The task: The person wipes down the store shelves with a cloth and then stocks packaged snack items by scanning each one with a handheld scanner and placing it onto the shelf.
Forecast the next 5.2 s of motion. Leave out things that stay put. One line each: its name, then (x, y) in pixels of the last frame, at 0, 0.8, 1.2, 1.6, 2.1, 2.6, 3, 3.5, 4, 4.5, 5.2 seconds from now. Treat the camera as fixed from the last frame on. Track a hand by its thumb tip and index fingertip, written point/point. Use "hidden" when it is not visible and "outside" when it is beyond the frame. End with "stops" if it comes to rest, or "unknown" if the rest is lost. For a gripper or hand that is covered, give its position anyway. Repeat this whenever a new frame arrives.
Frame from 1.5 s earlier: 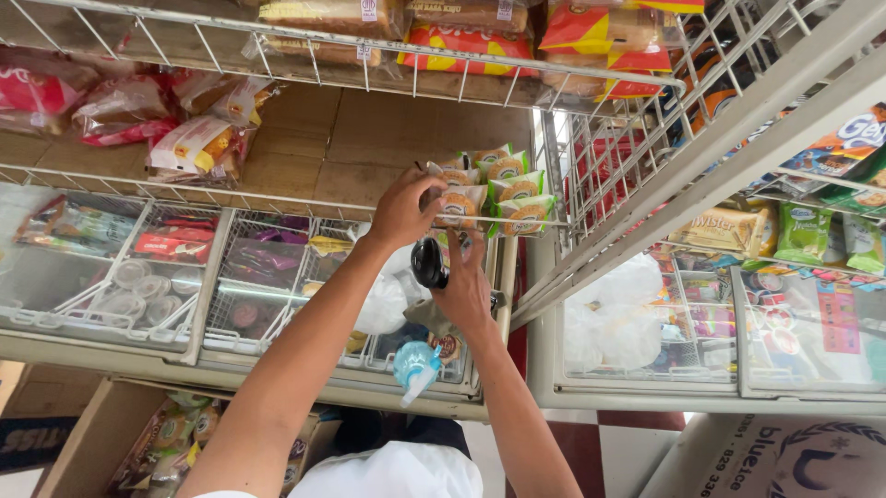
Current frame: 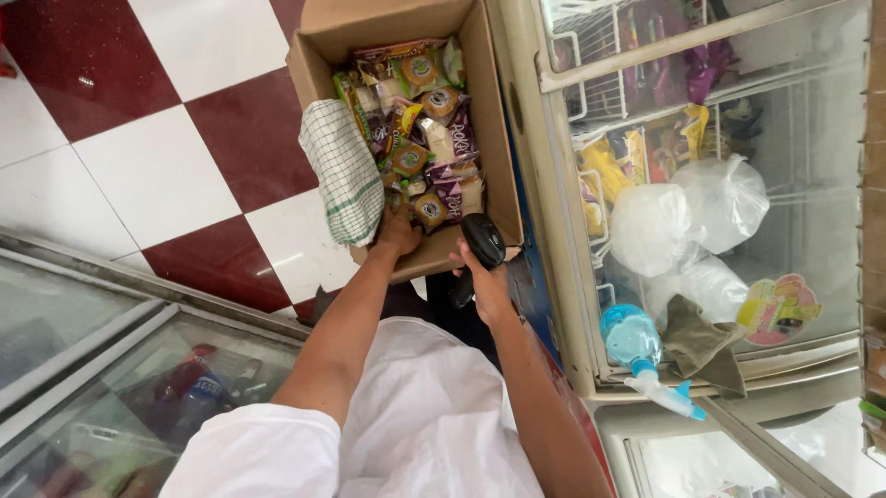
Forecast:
black handheld barcode scanner: (480, 243) (482, 243) (501, 238) (552, 240) (600, 296) (612, 323) (646, 340) (661, 346) (670, 345) (637, 361) (654, 360)
green-edged round pastry packet: hidden hidden (447, 215) (497, 234) (531, 275) (554, 315) (579, 309) (579, 322) (589, 336) (625, 285) (662, 328)
left hand: (420, 229)/(406, 201) (416, 210)/(418, 211) (439, 244)/(439, 237) (469, 272)/(464, 261) (520, 283)/(526, 259) (536, 317)/(586, 305) (565, 315)/(569, 278) (584, 336)/(592, 279) (603, 366)/(644, 350) (624, 288)/(645, 270) (650, 333)/(684, 342)
right hand: (463, 248)/(462, 238) (464, 249)/(464, 245) (481, 243)/(480, 239) (504, 248)/(531, 225) (582, 300)/(575, 277) (575, 323)/(581, 300) (599, 330)/(628, 317) (611, 335)/(632, 322) (619, 329)/(640, 325) (605, 361)/(605, 353) (633, 350)/(628, 328)

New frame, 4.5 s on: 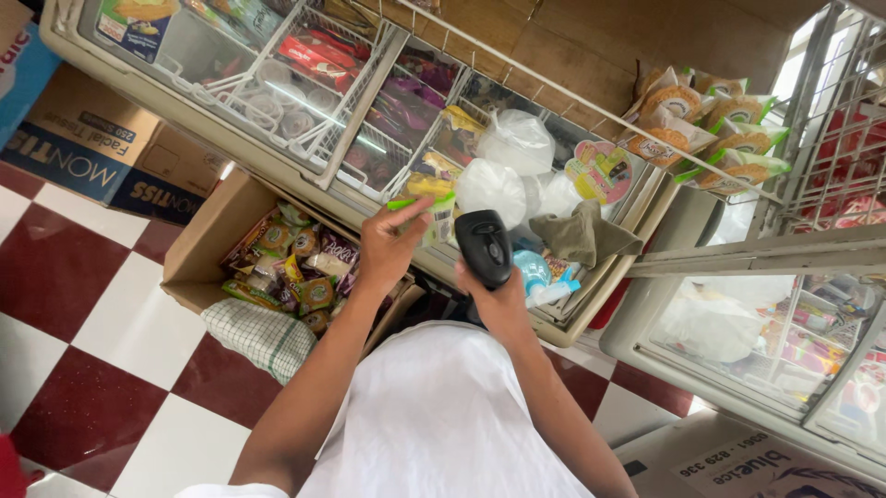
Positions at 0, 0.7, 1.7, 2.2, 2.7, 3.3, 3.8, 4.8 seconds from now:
black handheld barcode scanner: (483, 248) (502, 237) (720, 260) (702, 242) (698, 219) (701, 219) (695, 222) (685, 235)
green-edged round pastry packet: (429, 217) (444, 220) (685, 212) (771, 169) (797, 169) (782, 173) (777, 176) (780, 184)
left hand: (429, 219)/(431, 199) (448, 228)/(458, 216) (673, 233)/(665, 178) (760, 183)/(753, 142) (783, 185)/(783, 139) (762, 181)/(786, 152) (755, 178)/(769, 160) (748, 197)/(776, 175)
right hand: (462, 266)/(465, 261) (476, 244)/(474, 235) (691, 245)/(704, 235) (678, 247)/(731, 227) (670, 235)/(751, 196) (674, 235)/(754, 200) (674, 240)/(752, 194) (667, 244)/(736, 205)

